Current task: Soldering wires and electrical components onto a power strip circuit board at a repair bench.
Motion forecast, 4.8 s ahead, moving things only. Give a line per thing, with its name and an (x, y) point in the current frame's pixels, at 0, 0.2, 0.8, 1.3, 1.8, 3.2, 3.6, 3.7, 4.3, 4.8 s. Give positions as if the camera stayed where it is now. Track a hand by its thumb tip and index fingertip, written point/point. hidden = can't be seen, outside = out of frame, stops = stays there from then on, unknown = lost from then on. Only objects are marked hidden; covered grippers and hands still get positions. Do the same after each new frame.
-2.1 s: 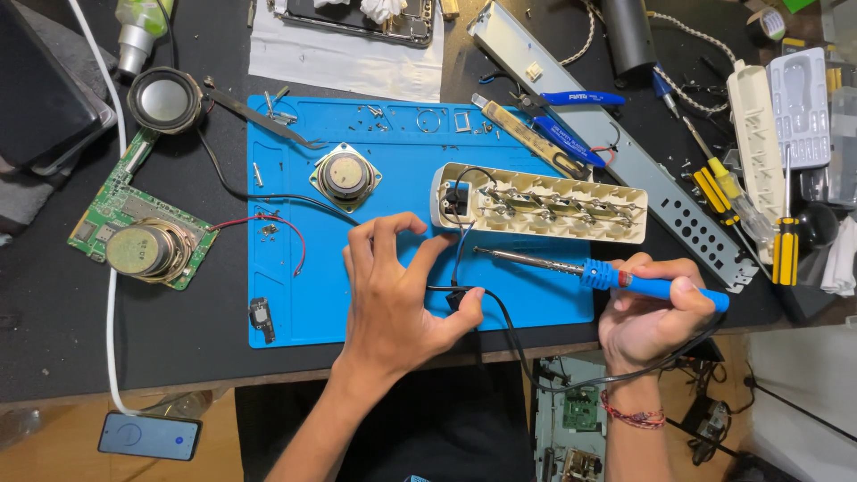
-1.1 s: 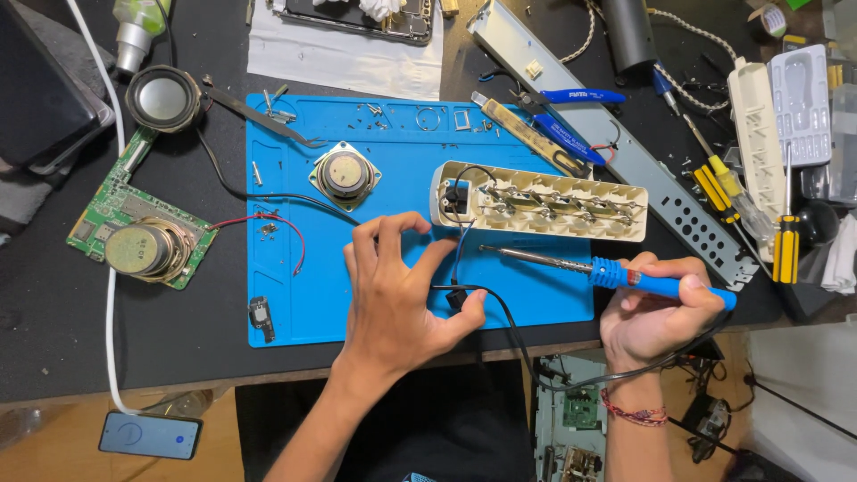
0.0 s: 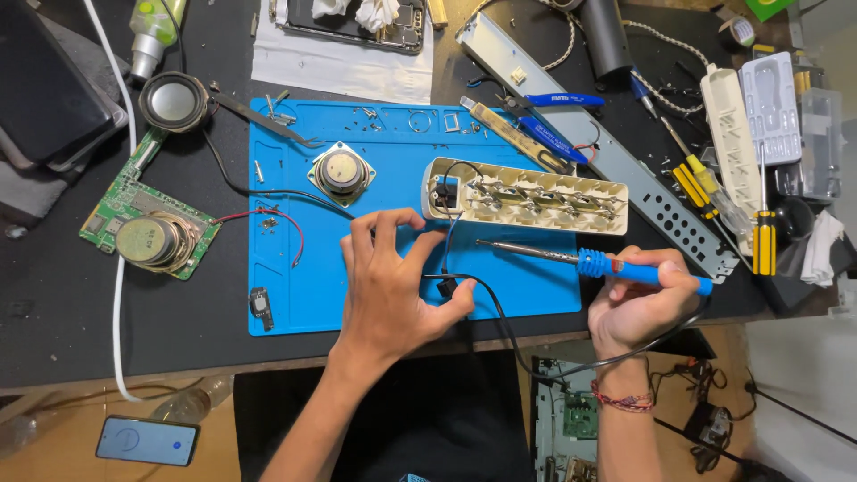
blue soldering iron: (596, 264) (595, 265) (616, 265) (622, 258) (616, 241) (607, 233) stops
black power cord with blue wire: (447, 287) (449, 291) (453, 302) (459, 309) (455, 291) (457, 287) (460, 278) (462, 281) (479, 293) (477, 289)
left hand: (473, 283)/(442, 240) (473, 286)/(442, 248) (466, 291)/(445, 264) (457, 246)/(452, 217) (455, 235)/(446, 200) (463, 218)/(459, 204) (465, 217)/(462, 200) (464, 220)/(465, 205) (473, 219)/(469, 218) (478, 218)/(475, 215)
right hand: (664, 269)/(632, 270) (668, 267)/(635, 266) (694, 273)/(653, 269) (695, 263)/(659, 260) (680, 249)/(650, 249) (671, 236)/(638, 235) (675, 235)/(641, 238) (678, 235)/(642, 238) stops

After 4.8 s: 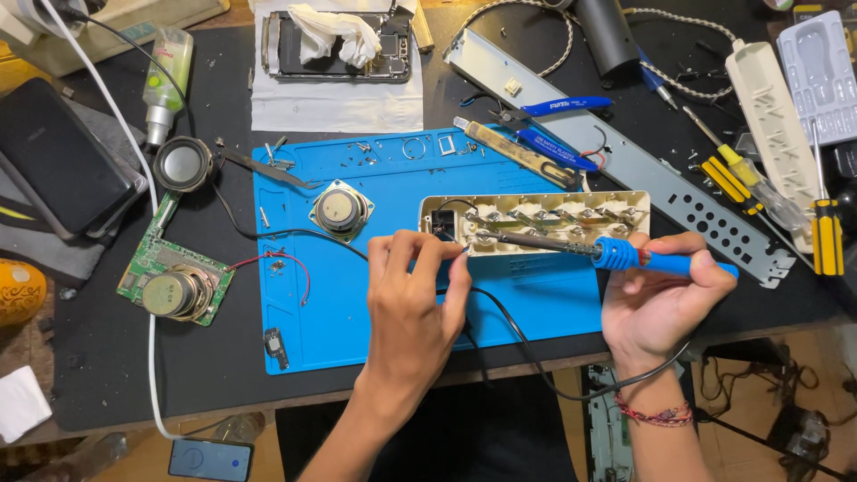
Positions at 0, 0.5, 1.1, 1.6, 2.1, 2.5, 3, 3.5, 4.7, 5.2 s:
left hand: (462, 257)/(459, 254) (452, 261)/(449, 255) (457, 259)/(459, 261) (452, 263)/(455, 252) (459, 254)/(456, 244) (456, 252)/(457, 245) (455, 254)/(449, 248) (449, 255)/(440, 255) (453, 254)/(453, 257) (458, 250)/(446, 248)

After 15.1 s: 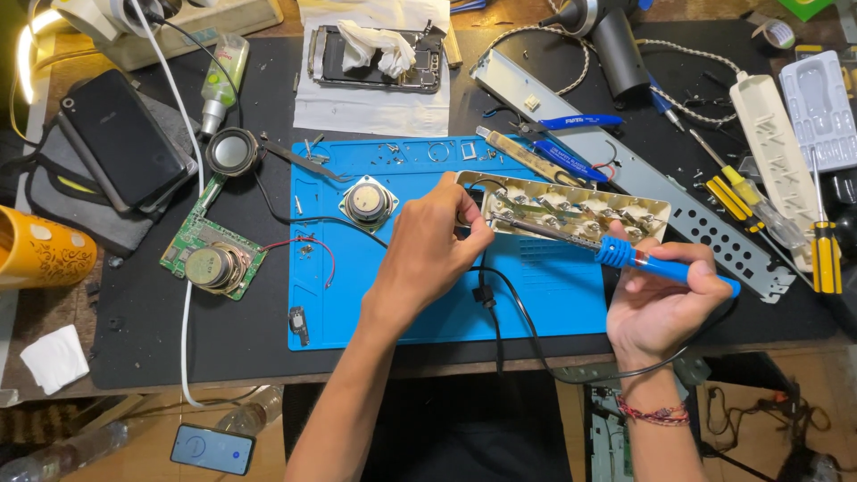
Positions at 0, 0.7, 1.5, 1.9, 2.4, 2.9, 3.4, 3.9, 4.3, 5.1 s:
blue soldering iron: (616, 253) (616, 254) (616, 253) (616, 252) (616, 253) (625, 249) (657, 254) (659, 259) (675, 235) (664, 254)
right hand: (696, 265)/(656, 260) (694, 267)/(657, 259) (694, 267)/(657, 259) (694, 266)/(655, 258) (693, 266)/(655, 261) (705, 266)/(669, 252) (719, 305)/(711, 273) (728, 281)/(735, 260) (769, 238)/(761, 225) (762, 259)/(766, 240)

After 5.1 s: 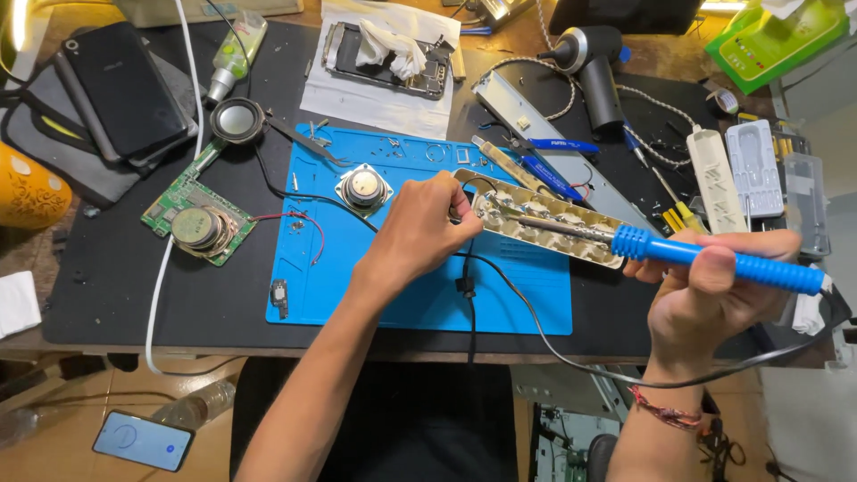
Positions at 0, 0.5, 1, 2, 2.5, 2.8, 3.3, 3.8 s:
blue soldering iron: (635, 244) (635, 232) (605, 249) (566, 258) (566, 260) (565, 262) stops
right hand: (712, 245)/(714, 239) (681, 265)/(698, 244) (658, 262)/(676, 242) (603, 262)/(627, 269) (609, 263)/(626, 273) (610, 264)/(626, 274) (602, 268)/(625, 274) (592, 274)/(614, 277)

